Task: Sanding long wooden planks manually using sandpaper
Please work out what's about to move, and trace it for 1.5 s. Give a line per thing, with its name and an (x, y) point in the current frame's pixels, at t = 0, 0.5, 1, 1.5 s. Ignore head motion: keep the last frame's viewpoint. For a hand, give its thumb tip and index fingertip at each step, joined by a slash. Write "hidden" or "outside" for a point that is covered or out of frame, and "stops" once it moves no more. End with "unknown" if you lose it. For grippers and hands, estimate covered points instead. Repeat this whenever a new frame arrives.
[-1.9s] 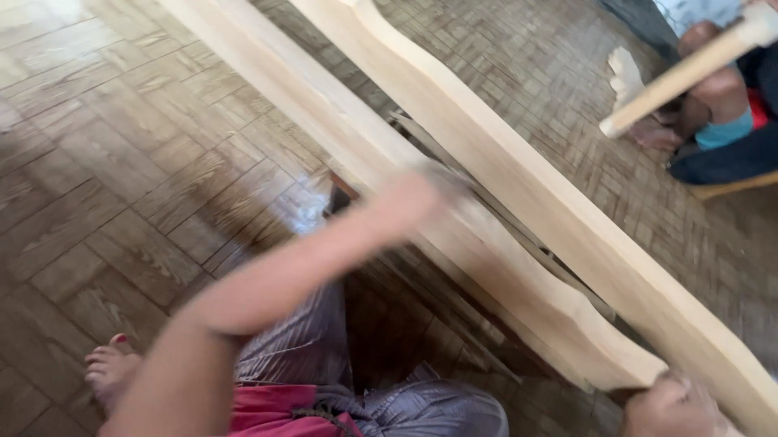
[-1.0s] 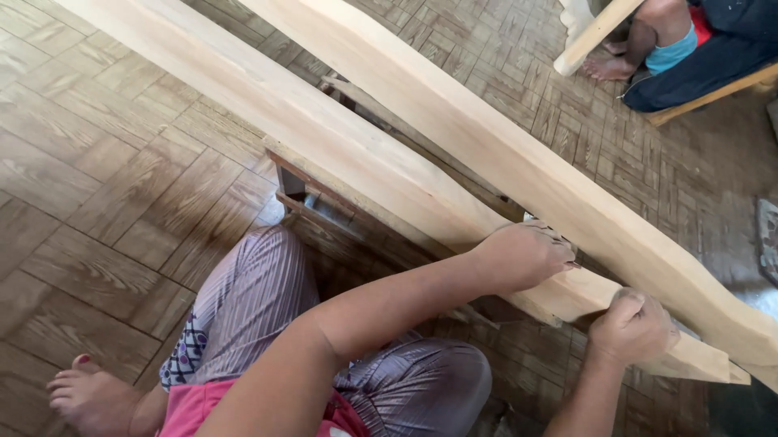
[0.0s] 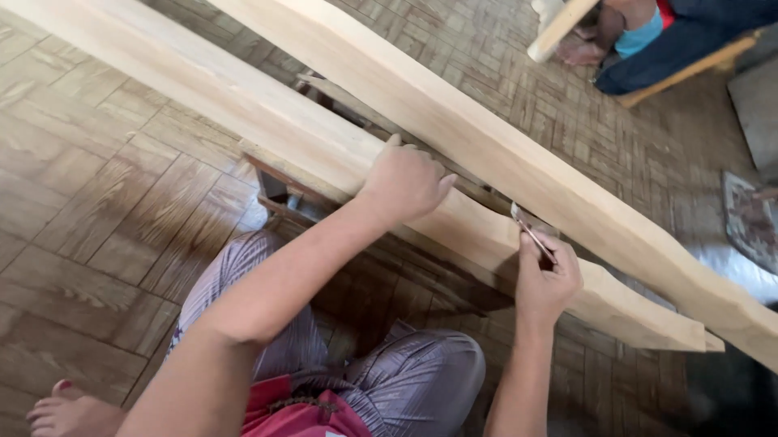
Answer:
folded piece of sandpaper: (530, 233) (517, 231) (634, 309) (602, 288)
long scalloped wooden plank: (322, 146) (329, 154) (331, 153) (336, 156)
right hand: (521, 234)/(532, 232) (513, 245)/(516, 231) (618, 311)/(635, 306) (593, 297)/(613, 278)

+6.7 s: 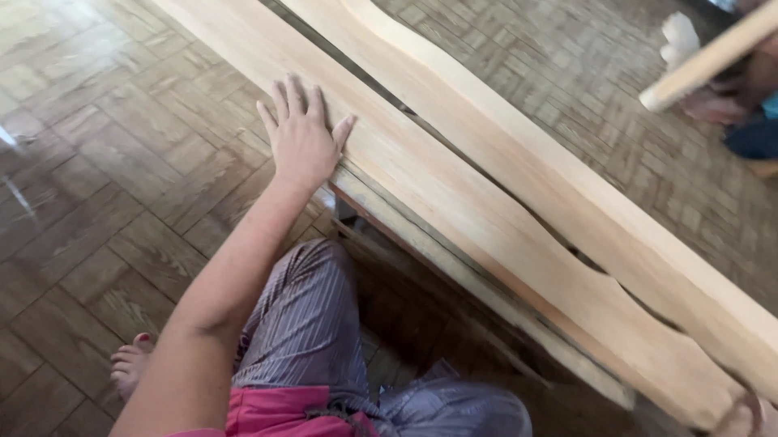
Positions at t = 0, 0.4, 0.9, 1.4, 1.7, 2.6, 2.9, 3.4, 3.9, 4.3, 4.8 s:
folded piece of sandpaper: (748, 405) (723, 390) (660, 361) (628, 344) outside (717, 391) (576, 285) (575, 276) (439, 173) (584, 313) (413, 170)
long scalloped wooden plank: (389, 152) (410, 163) (423, 172) (429, 173) (428, 174) (423, 176) (411, 177) (408, 165) (427, 178) (418, 176) (418, 177)
left hand: (354, 119)/(316, 85) (527, 250)/(535, 220) (557, 278)/(570, 250) (558, 281)/(569, 251) (557, 281)/(569, 251) (563, 288)/(578, 234) (578, 308)/(605, 267) (580, 275)/(571, 262) (412, 183)/(459, 178) (573, 336)/(603, 338) (397, 194)/(431, 183)
right hand: (734, 388)/(733, 370) (701, 384)/(723, 382) (649, 369)/(656, 351) (611, 353)/(619, 337) outside (703, 394)/(709, 374) (590, 304)/(580, 281) (667, 324)/(667, 316) (691, 353)/(705, 358) (695, 349)/(696, 359) (702, 357)/(696, 358)

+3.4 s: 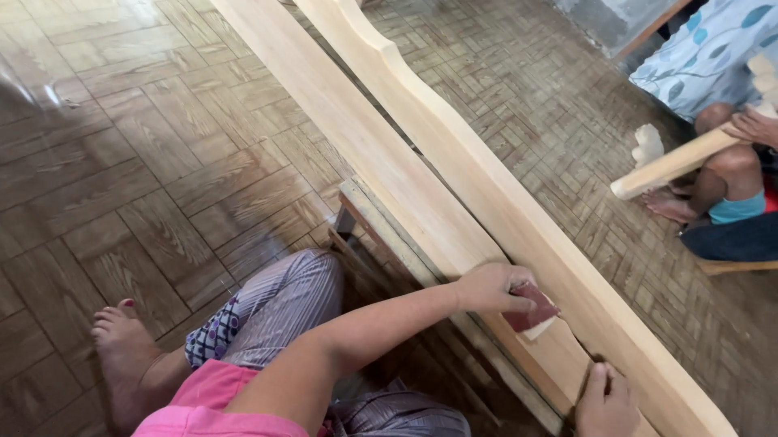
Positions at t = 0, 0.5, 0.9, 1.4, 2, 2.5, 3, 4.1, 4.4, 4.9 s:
folded piece of sandpaper: (531, 310) (433, 202) (536, 348) (412, 196) (546, 357) (398, 172) (434, 209) (495, 310) (422, 198) (542, 351)
long scalloped wooden plank: (407, 194) (421, 208) (414, 204) stops
left hand: (535, 308)/(529, 298) (409, 207)/(448, 210) (524, 367)/(549, 372) (395, 213)/(425, 209) (529, 364)/(549, 361) (397, 193)/(415, 189) (429, 218)/(445, 220) (504, 322)/(499, 317) (431, 214)/(437, 220) (537, 368)/(536, 354)
right hand: (603, 369)/(605, 365) (621, 399)/(634, 410) (624, 397)/(626, 409) (630, 404)/(626, 408) (633, 411)/(636, 411) (630, 413)/(631, 409) (630, 410)/(634, 408) (636, 410)/(632, 406) (631, 411)/(620, 411) (631, 407)/(628, 403)

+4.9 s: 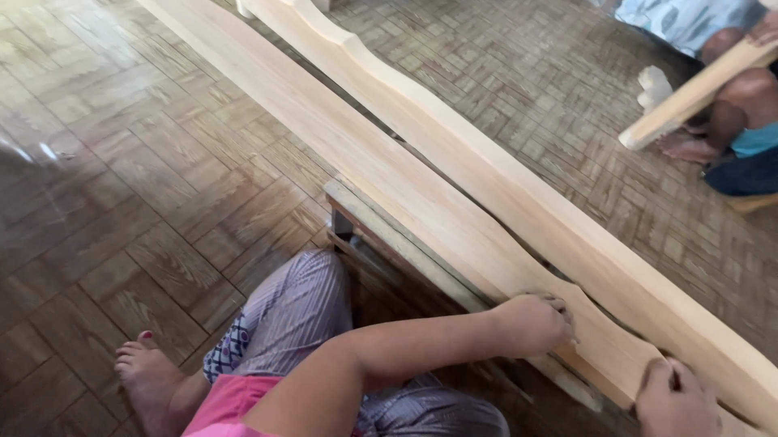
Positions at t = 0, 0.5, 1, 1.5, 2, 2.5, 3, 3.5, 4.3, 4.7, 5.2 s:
folded piece of sandpaper: (562, 318) (377, 157) (501, 275) (445, 222) (404, 182) (552, 283) (345, 136) (558, 313) (618, 373) (428, 214) (531, 294)
left hand: (558, 337)/(556, 322) (397, 162)/(395, 166) (482, 285)/(514, 289) (447, 239)/(459, 236) (402, 199)/(423, 197) (553, 303)/(548, 297) (363, 137)/(363, 141) (541, 326)/(559, 334) (605, 390)/(610, 391) (415, 233)/(442, 230) (521, 326)/(533, 314)

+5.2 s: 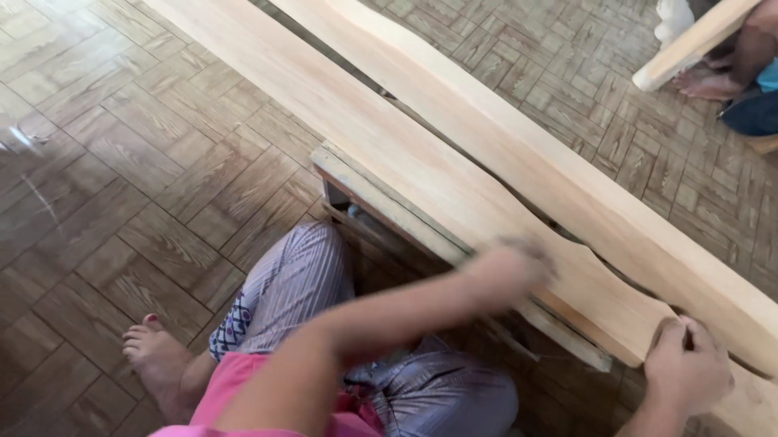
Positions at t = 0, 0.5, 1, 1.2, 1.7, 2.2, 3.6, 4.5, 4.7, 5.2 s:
folded piece of sandpaper: (537, 257) (291, 85) (543, 257) (545, 264) (547, 254) (536, 268) (731, 394) (735, 391) (598, 285) (724, 383)
left hand: (528, 290)/(540, 277) (307, 90)/(309, 90) (544, 274)/(548, 270) (551, 268)/(553, 265) (561, 238)/(556, 231) (563, 232)/(560, 217) (544, 254)/(552, 234) stops
right hand: (682, 328)/(685, 319) (681, 324)/(677, 320) (644, 310)/(676, 300) (570, 294)/(603, 263) (551, 267)/(558, 267) (536, 270)/(547, 256) (729, 389)/(724, 382) (726, 381)/(730, 383) (595, 291)/(598, 284) (723, 385)/(719, 367)

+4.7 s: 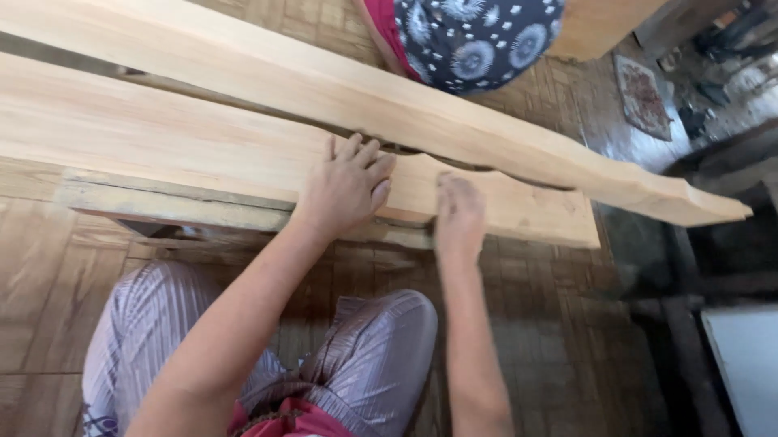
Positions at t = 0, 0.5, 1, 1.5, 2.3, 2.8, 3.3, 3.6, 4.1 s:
folded piece of sandpaper: (447, 185) (553, 213) (551, 214) (336, 170) (526, 169) (522, 172) stops
long scalloped wooden plank: (182, 136) (173, 144) (183, 144) (166, 136) (173, 132) (167, 132) (157, 136) (157, 135) (172, 144)
left hand: (392, 186)/(393, 160) (388, 181)/(388, 156) (231, 170)/(211, 121) (255, 172)/(259, 144) (257, 171)/(255, 139) (258, 171)/(253, 139) stops
right hand: (447, 191)/(447, 184) (553, 216)/(546, 203) (552, 215)/(548, 205) (337, 182)/(337, 166) (523, 172)/(528, 170) stops

